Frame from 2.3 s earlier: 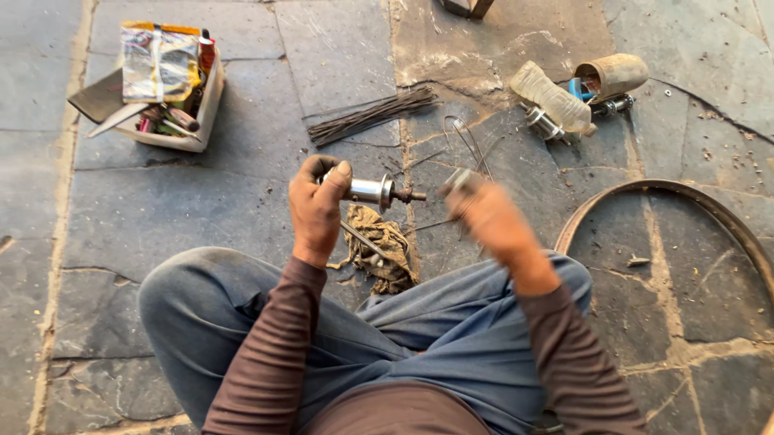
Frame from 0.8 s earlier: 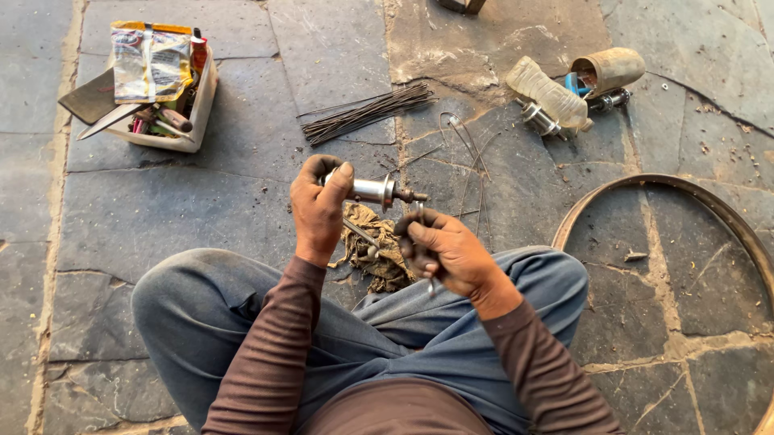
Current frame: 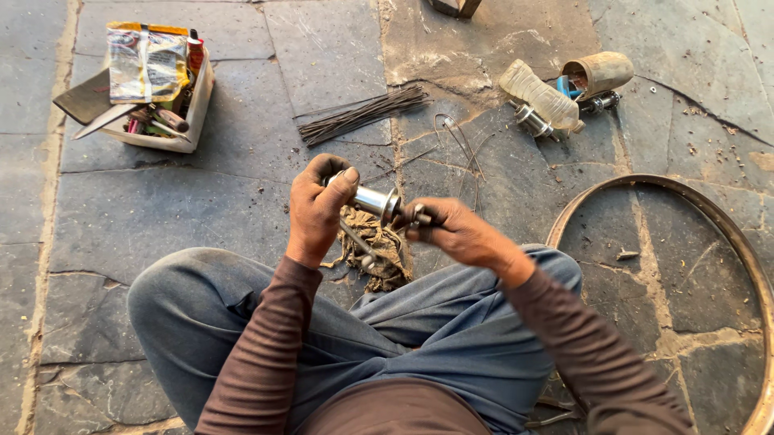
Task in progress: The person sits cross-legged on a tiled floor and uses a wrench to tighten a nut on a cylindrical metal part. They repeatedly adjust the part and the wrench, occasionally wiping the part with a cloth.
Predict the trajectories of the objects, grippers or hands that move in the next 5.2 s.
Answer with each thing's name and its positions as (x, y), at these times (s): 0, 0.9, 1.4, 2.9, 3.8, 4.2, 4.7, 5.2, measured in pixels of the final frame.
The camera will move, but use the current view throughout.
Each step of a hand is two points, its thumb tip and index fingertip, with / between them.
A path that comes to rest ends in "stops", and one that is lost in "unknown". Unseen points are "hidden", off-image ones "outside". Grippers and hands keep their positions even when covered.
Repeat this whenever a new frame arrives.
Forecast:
chrome bicycle wheel hub: (375, 201) (364, 193) (377, 210) (379, 205) (408, 207) (417, 213) (408, 213) (414, 215)
open-end steel wrench: (420, 219) (406, 254) (451, 187) (447, 190) (449, 190) (457, 204) (448, 207) (458, 199)
steel ring spanner: (350, 231) (349, 227) (346, 255) (349, 246) (374, 213) (381, 219) (374, 208) (380, 229)
left hand: (352, 172)/(352, 177) (339, 169)/(340, 174) (360, 180)/(360, 192) (360, 175)/(358, 182) (405, 196)/(380, 167) (415, 205)/(394, 191) (408, 193)/(377, 174) (361, 182)/(397, 190)
right hand: (408, 231)/(399, 222) (400, 224)/(383, 229) (429, 206)/(416, 201) (423, 207)/(416, 198) (430, 190)/(424, 195) (438, 201)/(439, 209) (429, 197)/(425, 209) (439, 192)/(438, 213)

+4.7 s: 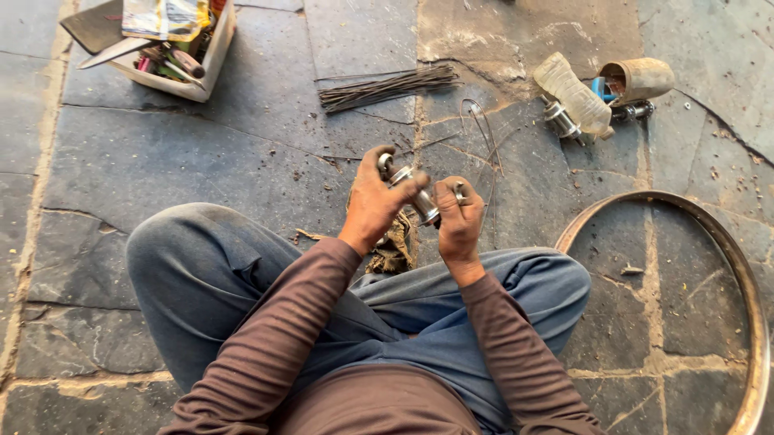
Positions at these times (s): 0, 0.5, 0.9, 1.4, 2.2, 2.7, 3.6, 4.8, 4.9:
chrome bicycle wheel hub: (417, 197) (424, 201) (407, 194) (440, 190) (378, 167) (377, 170) (361, 164) (376, 164) (379, 165)
open-end steel wrench: (460, 197) (472, 190) (435, 212) (453, 214) (423, 212) (431, 205) (453, 212) hidden hidden
steel ring spanner: (383, 187) (388, 209) (375, 214) (346, 169) (368, 182) stops
left hand: (422, 177)/(391, 152) (376, 158)/(410, 172) (373, 137)/(397, 159) (388, 137)/(382, 130) (334, 132)/(350, 137) (337, 132)/(351, 135) (314, 130)/(336, 133) (329, 134)/(344, 131) (333, 135)/(346, 135)
right hand: (442, 184)/(436, 196) (454, 180)/(449, 201) (428, 191)/(419, 189) (463, 186)/(455, 180) (406, 198)/(419, 188) (417, 192)/(414, 199) (396, 196)/(402, 191) (423, 174)/(414, 194) (427, 170)/(416, 196)

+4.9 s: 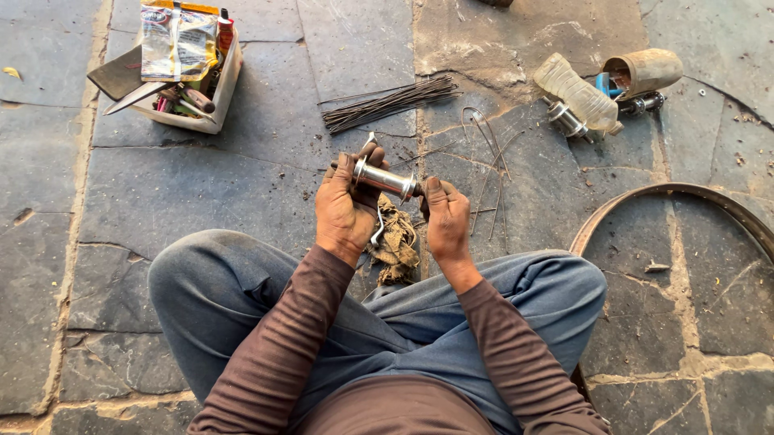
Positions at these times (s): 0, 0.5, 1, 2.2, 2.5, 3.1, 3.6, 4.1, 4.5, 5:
chrome bicycle wheel hub: (386, 179) (400, 179) (407, 176) (438, 158) (418, 158) (364, 182) (335, 171) (348, 172) (356, 184) (366, 189)
open-end steel wrench: hidden (427, 244) hidden (452, 225) (444, 220) (433, 218) (421, 203) (389, 202) (378, 226) (428, 174)
steel ring spanner: (376, 193) (371, 176) (370, 173) (368, 184) (374, 174) (349, 196) (344, 192) (347, 191) (348, 197) (357, 196)
dirty brown rag: (394, 242) (394, 242) (394, 242) (394, 242) (394, 242) (394, 242) (402, 236) (405, 221) stops
left hand: (340, 154)/(352, 153) (341, 158)/(363, 150) (362, 162)/(364, 153) (376, 151)/(369, 150) (379, 153)/(375, 143) (374, 153)/(324, 116) (327, 128)/(313, 130) (334, 133)/(322, 138) (344, 145)/(330, 151) (355, 150)/(341, 153)
right hand: (434, 180)/(425, 206) (447, 178)/(433, 205) (438, 191)/(428, 195) (468, 175)/(453, 191) (454, 175)/(439, 187) (383, 213)/(392, 212) (414, 165)/(407, 176) (388, 200)/(377, 200) (386, 211)/(370, 216) (409, 196)/(417, 186)

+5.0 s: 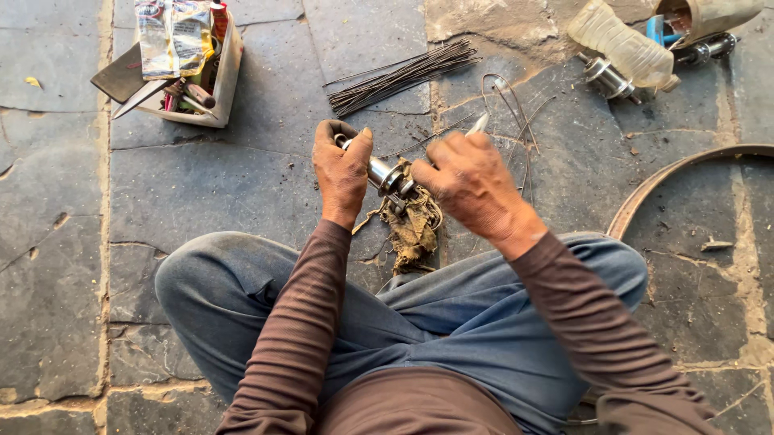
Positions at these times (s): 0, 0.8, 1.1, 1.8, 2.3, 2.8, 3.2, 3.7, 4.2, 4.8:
chrome bicycle wheel hub: (381, 173) (384, 173) (390, 175) (386, 175) (395, 173) (389, 165) (394, 169) (395, 170) (394, 166) (400, 165)
open-end steel wrench: (445, 155) (381, 240) (466, 154) (398, 240) (466, 152) (417, 238) (405, 234) (468, 149) (414, 236) (478, 143)
left hand: (367, 133)/(353, 137) (369, 134)/(356, 140) (378, 135)/(363, 141) (370, 135)/(357, 144) (379, 131)/(367, 138) (373, 129)/(364, 130) (376, 131)/(363, 139) (378, 131)/(367, 140) stops
right hand: (426, 179)/(434, 168) (394, 209)/(379, 220) (439, 175)/(444, 171) (406, 207)/(389, 216) (441, 176)/(444, 166) (413, 218)/(401, 223) (412, 204)/(392, 212) (446, 169)/(444, 153) (411, 213)/(397, 217) (462, 161)/(461, 147)

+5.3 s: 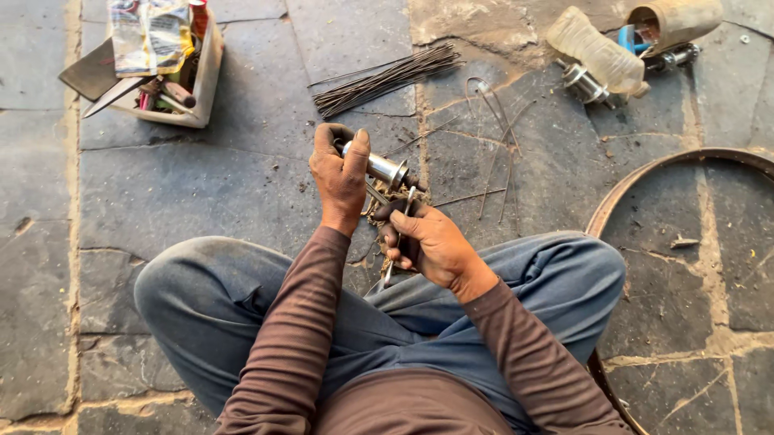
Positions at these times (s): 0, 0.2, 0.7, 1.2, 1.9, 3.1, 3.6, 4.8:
chrome bicycle wheel hub: (382, 168) (384, 169) (386, 171) (379, 163) (376, 173) (380, 173) (357, 186) (339, 236)
open-end steel wrench: (399, 237) (397, 238) (428, 181) (404, 239) (394, 242) (441, 166) (371, 199) (386, 242)
steel ring spanner: (369, 187) (371, 188) (371, 188) (369, 187) (366, 188) (370, 197) hidden (359, 213)
left hand: (364, 132)/(352, 141) (366, 133)/(353, 141) (370, 133)/(358, 141) (359, 126)/(353, 132) (354, 139)/(343, 142) (367, 138)/(362, 142) (349, 183)/(337, 185) (334, 257)/(324, 236)
right hand: (396, 212)/(382, 217) (398, 211)/(382, 216) (421, 177)/(419, 166) (402, 216)/(390, 219) (404, 204)/(381, 213) (425, 158)/(411, 161) (346, 193)/(369, 189) (383, 246)/(380, 244)

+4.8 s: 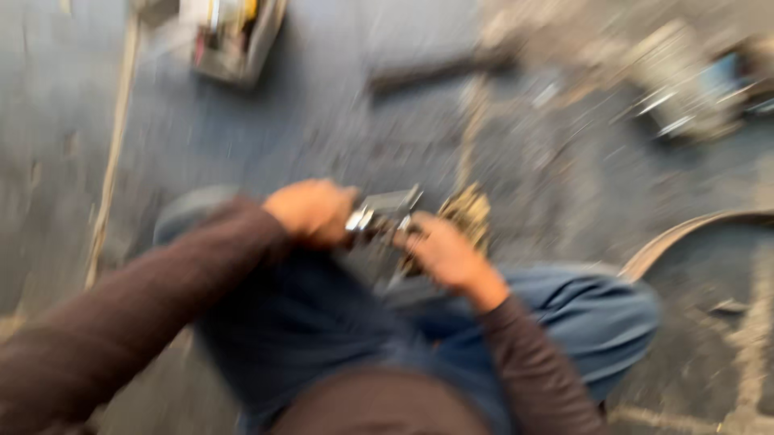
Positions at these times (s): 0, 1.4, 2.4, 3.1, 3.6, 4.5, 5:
chrome bicycle wheel hub: (359, 219) (375, 235) (374, 238) (375, 230) (378, 226) (377, 230) (376, 224)
open-end steel wrench: (405, 236) (407, 266) (383, 297) (402, 245) (430, 271) (378, 286) (410, 256)
left hand: (350, 238)/(345, 215) (362, 241)/(375, 201) (355, 239)/(374, 201) (359, 235)/(373, 205) stops
right hand: (401, 239)/(399, 236) (394, 264)/(391, 268) (389, 262)/(373, 272) (400, 258)/(397, 251) (415, 263)/(409, 259) (384, 255)/(369, 262) (398, 258)/(395, 256)

